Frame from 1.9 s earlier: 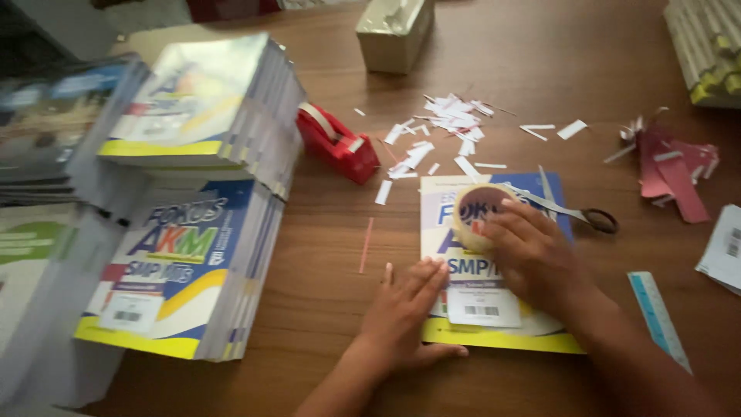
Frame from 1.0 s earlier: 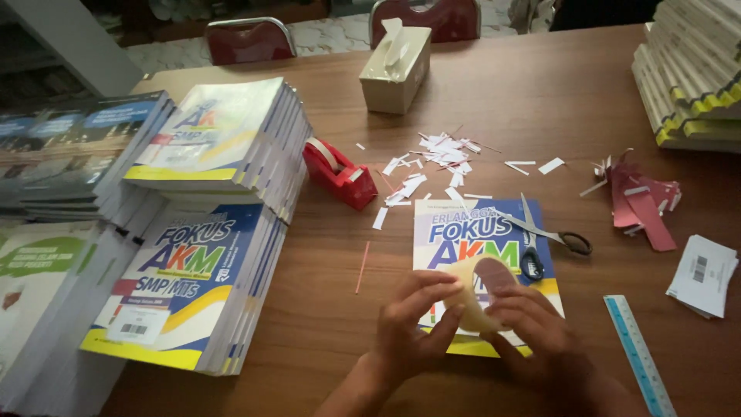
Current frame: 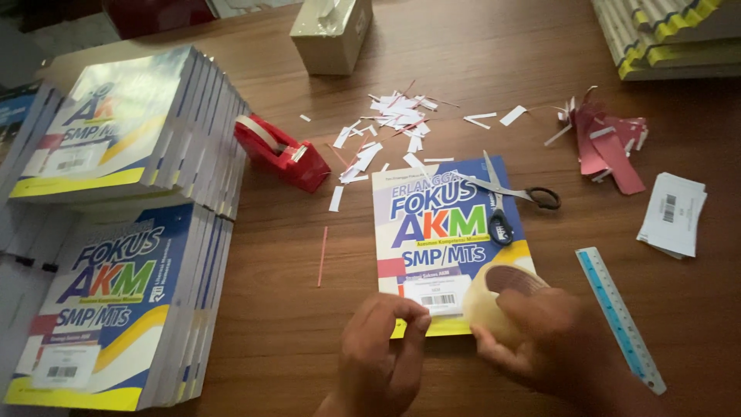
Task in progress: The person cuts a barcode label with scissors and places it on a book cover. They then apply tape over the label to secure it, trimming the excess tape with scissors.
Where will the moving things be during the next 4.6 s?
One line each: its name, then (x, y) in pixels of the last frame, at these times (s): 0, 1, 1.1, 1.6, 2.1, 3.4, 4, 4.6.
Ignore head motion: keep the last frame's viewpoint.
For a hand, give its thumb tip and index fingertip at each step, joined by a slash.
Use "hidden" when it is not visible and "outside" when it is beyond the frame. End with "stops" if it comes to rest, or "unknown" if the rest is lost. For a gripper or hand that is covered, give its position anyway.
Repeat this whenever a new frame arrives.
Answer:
roll of clear packing tape: (505, 305) (515, 300) (518, 309) (529, 318) (525, 316) (510, 310) (508, 311) (509, 304)
left hand: (423, 319)/(422, 319) (400, 290)/(398, 293) (399, 291)/(398, 295) (408, 301)/(401, 297) (407, 305)/(402, 291) (407, 307)/(396, 294) (405, 306)/(399, 301) (457, 347)/(428, 280)
right hand: (483, 332)/(510, 327) (523, 352)/(497, 271) (530, 361)/(505, 279) (528, 366)/(506, 301) (522, 356)/(494, 293) (506, 346)/(478, 289) (504, 345)/(476, 287) (527, 348)/(492, 261)

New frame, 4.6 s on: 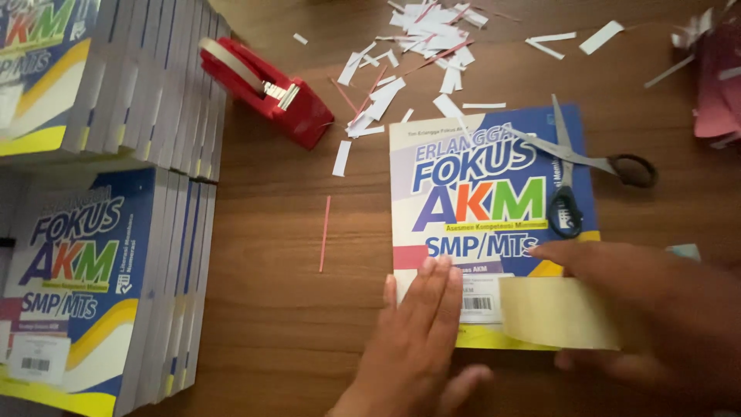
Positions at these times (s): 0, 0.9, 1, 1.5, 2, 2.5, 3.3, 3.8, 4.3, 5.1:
roll of clear packing tape: (560, 313) (594, 303) (593, 297) (582, 282) (588, 283) (601, 281) (608, 283) (635, 309) (635, 309) (609, 279)
black-handled scissors: (567, 158) (567, 158) (567, 158) (567, 158) (567, 158) (567, 158) (567, 158) (567, 158) (706, 145) (550, 366)
left hand: (486, 367)/(457, 278) outside/(464, 269) outside/(471, 267) outside/(491, 267) outside/(491, 268) outside/(496, 271) outside/(531, 281) outside/(562, 308) (534, 382)/(565, 305) (574, 262)/(561, 178)
right hand: (576, 366)/(545, 253) (628, 333)/(596, 252) (618, 322)/(604, 242) (602, 308)/(596, 242) (619, 305)/(608, 243) (631, 301)/(625, 249) (614, 319)/(615, 221) (594, 211)/(637, 168) (697, 199)/(698, 183) outside

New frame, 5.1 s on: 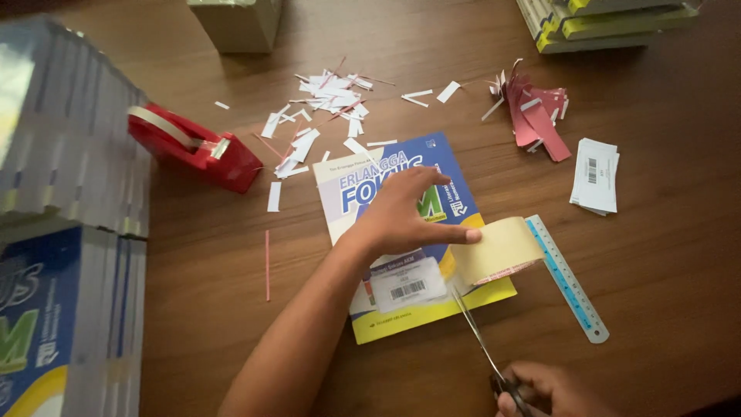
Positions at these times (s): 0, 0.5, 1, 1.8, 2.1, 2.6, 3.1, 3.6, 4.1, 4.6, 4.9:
roll of clear packing tape: (498, 251) (501, 251) (499, 250) (496, 249) (498, 252) (497, 249) (502, 246) (495, 241) (505, 225) stops
black-handled scissors: (484, 347) (473, 330) (476, 329) (473, 324) (473, 324) (473, 324) (506, 263) (546, 188) (557, 174) (557, 166) (552, 165)
left hand: (471, 239)/(448, 188) (475, 239)/(437, 188) (472, 232)/(436, 190) (475, 232)/(428, 217) (475, 237)/(428, 217) (477, 233)/(428, 219) (481, 216)/(441, 185) (478, 195)/(446, 190) (453, 348)/(422, 261) (477, 396)/(434, 266) outside/(470, 293)
right hand: (502, 400)/(499, 401) (489, 384)/(490, 389) (494, 385)/(490, 387) (490, 374)/(487, 378) (486, 376)/(491, 382) (486, 373)/(490, 381) (617, 373)/(601, 363) (511, 243)/(508, 194) (512, 216)/(522, 187) stops

